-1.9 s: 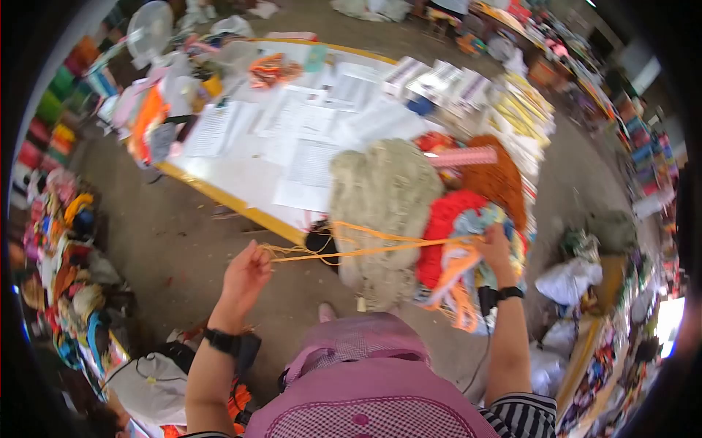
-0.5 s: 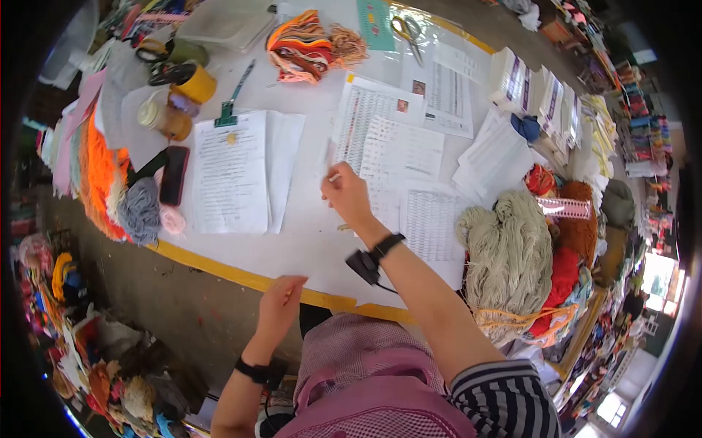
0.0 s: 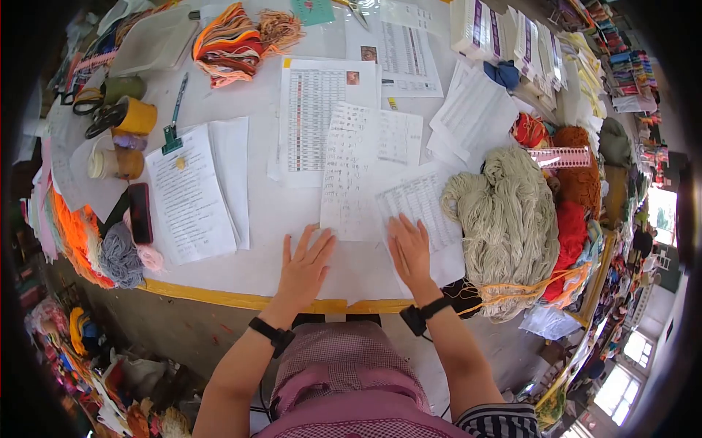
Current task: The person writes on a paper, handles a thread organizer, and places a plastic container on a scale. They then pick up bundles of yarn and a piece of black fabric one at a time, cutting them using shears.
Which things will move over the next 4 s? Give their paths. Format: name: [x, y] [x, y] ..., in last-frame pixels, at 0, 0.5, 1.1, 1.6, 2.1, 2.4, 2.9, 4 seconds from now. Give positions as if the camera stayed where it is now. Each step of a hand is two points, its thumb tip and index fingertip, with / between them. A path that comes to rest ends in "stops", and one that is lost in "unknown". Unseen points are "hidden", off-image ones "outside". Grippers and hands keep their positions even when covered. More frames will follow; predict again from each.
printed table sheet: [422, 224] [390, 234] [410, 226] stops
handwritten paper sheet: [365, 159] [365, 159] [334, 181] stops
left hand: [327, 269]/[336, 242] [321, 262]/[332, 239] [320, 261]/[326, 240] stops
right hand: [394, 238]/[392, 227] [379, 214]/[375, 200] [361, 187]/[364, 181] [356, 182]/[360, 180] [359, 182]/[363, 179] [358, 182]/[362, 180] [359, 182]/[363, 179] [366, 181]/[369, 179]

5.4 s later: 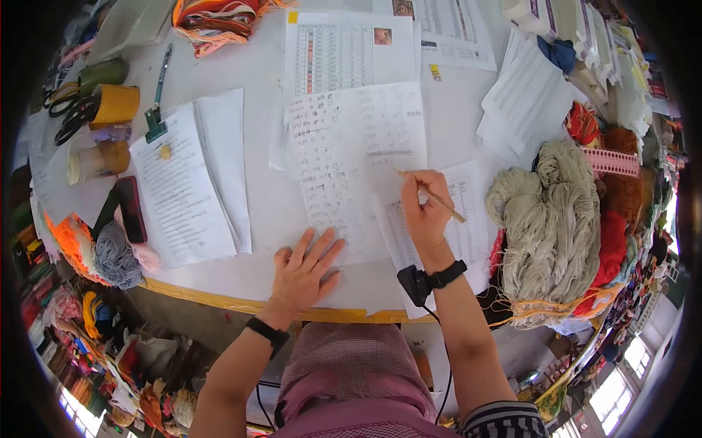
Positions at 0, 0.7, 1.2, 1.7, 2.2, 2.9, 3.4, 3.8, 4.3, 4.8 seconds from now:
wooden pencil: [432, 196] [308, 176] [339, 133] hidden hidden hidden hidden hidden hidden hidden
handwritten paper sheet: [356, 166] [399, 125] stops
teal thread organizer with orange threads: hidden hidden [637, 303] [637, 287] [634, 381] [617, 394] [584, 431] [573, 434] outside outside
left hand: [337, 272]/[338, 244] [293, 329]/[298, 310] [350, 325]/[355, 319] [459, 345]/[457, 338] [552, 396]/[554, 384] [556, 437]/[573, 417] outside/[592, 418] outside/[574, 428] unknown
right hand: [407, 180]/[410, 180] [327, 175]/[315, 132] [460, 339]/[464, 328] [618, 293]/[636, 285] [643, 361]/[646, 352] [621, 397]/[629, 381] [598, 384]/[614, 358] [582, 420]/[597, 414] outside unknown

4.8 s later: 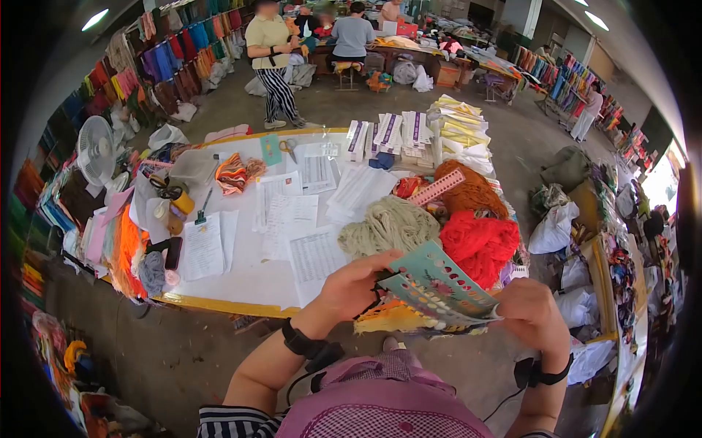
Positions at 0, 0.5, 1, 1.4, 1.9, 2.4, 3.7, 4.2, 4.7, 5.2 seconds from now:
printed table sheet: [317, 261] [317, 261] [317, 261] [317, 261] [317, 261] [317, 261] [308, 256] [285, 221] [268, 210] [247, 192]
teal thread organizer with orange threads: [430, 298] [414, 315] [330, 268] [224, 287] [304, 264] [431, 357] [461, 208] stops
teal thread organizer with blue and yellow threads: [444, 274] [442, 277] [453, 298] [633, 255] [570, 302] [512, 306] hidden hidden hidden hidden
left hand: [373, 263]/[400, 262] [394, 266]/[403, 254] [351, 310]/[348, 282] [202, 301]/[212, 282] [340, 313]/[345, 281] [503, 342]/[502, 319] [250, 245]/[248, 243] [234, 272]/[228, 260] [218, 262]/[214, 244] [204, 255]/[202, 253]
right hand: [496, 324]/[506, 315] [497, 326]/[507, 317] [496, 312]/[505, 299] [626, 293]/[629, 285] [592, 333]/[600, 321] [552, 341]/[556, 332] [331, 292]/[321, 270] [300, 262]/[292, 238] [281, 259]/[274, 233] [251, 230]/[254, 210]

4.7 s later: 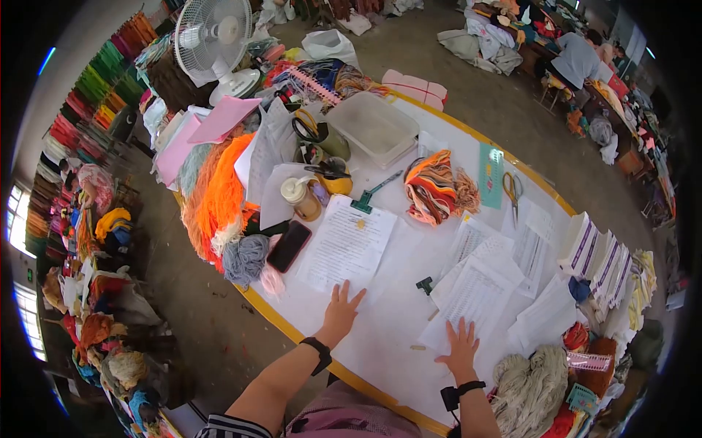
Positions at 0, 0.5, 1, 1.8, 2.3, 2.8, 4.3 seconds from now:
printed table sheet: [469, 310] [469, 292] [480, 261] stops
orange multicolored thread bundle: [439, 187] [439, 187] [439, 182] [431, 209] stops
translucent plastic container: [373, 128] [373, 128] [373, 128] [372, 127] [370, 137] [369, 136] [398, 117]
white digital scale: hidden hidden hidden hidden [407, 170] [402, 173] [451, 304]
left hand: [355, 314]/[364, 290] [340, 293]/[336, 282] [334, 292]/[325, 272] [333, 289]/[323, 269] stops
right hand: [436, 359]/[448, 324] [427, 307]/[446, 281] [406, 211]/[410, 187] [423, 131]/[422, 128] [411, 142]/[412, 145] [402, 141]/[403, 144] [490, 313]/[485, 309]

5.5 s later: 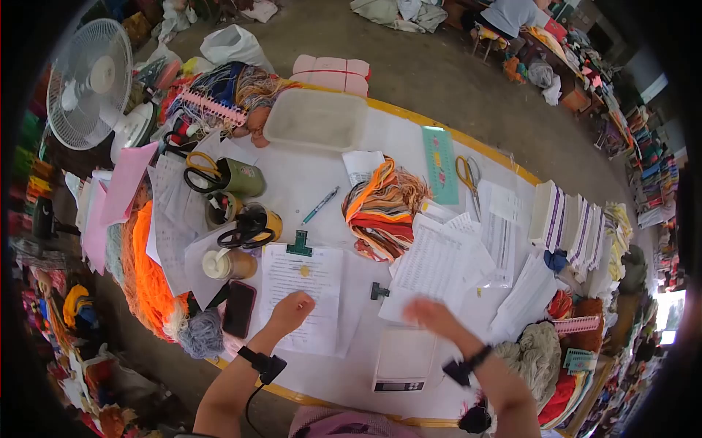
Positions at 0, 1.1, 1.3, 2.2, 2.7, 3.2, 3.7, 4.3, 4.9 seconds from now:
translucent plastic container: [316, 120] [392, 318] [417, 352] [416, 358] stops
shears with yellow and white handles: [469, 181] [469, 181] [469, 181] [471, 181] [523, 184] [506, 437] outside outside [584, 413]
beige yarn hank: [532, 361] [532, 361] [532, 361] [532, 361] [532, 361] [532, 361] [532, 361] [532, 361] [517, 377]
left hand: [315, 304]/[310, 304] [313, 318]/[308, 309] [333, 337]/[328, 337] [328, 370]/[336, 372] [403, 388]/[407, 390] [522, 428]/[519, 419] outside/[537, 426] outside [525, 416]/[535, 412]
right hand: [406, 311]/[403, 315] [441, 355]/[437, 347] [454, 394]/[450, 388] [475, 200]/[479, 199] [517, 224]/[515, 218] [516, 425]/[521, 423] outside outside [570, 419]/[574, 415]

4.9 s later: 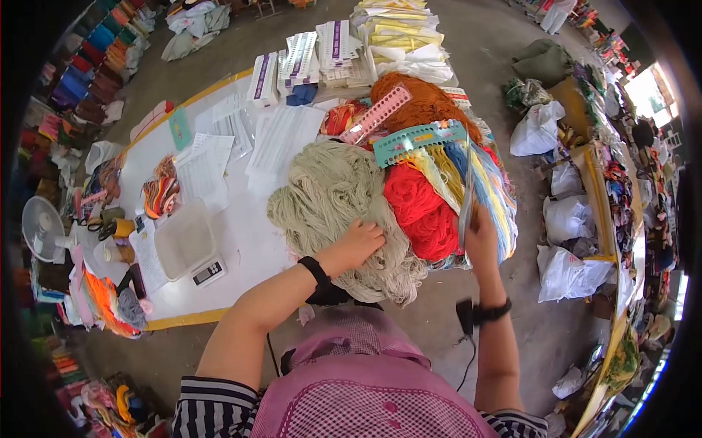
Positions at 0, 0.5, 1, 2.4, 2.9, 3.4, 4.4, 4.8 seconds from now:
beige yarn hank: [346, 217] [310, 209] [219, 210] [333, 247] [338, 298] [276, 308] [265, 298] [289, 324]
left hand: [370, 256]/[380, 243] [263, 194]/[262, 169] [70, 334]/[75, 304] [288, 357]/[290, 360] [209, 335]/[197, 294] [284, 390]/[283, 379] [253, 354]/[213, 323] [244, 370]/[262, 351]
right hand: [457, 225]/[465, 214] [444, 202]/[453, 185] [208, 338]/[201, 285] unknown

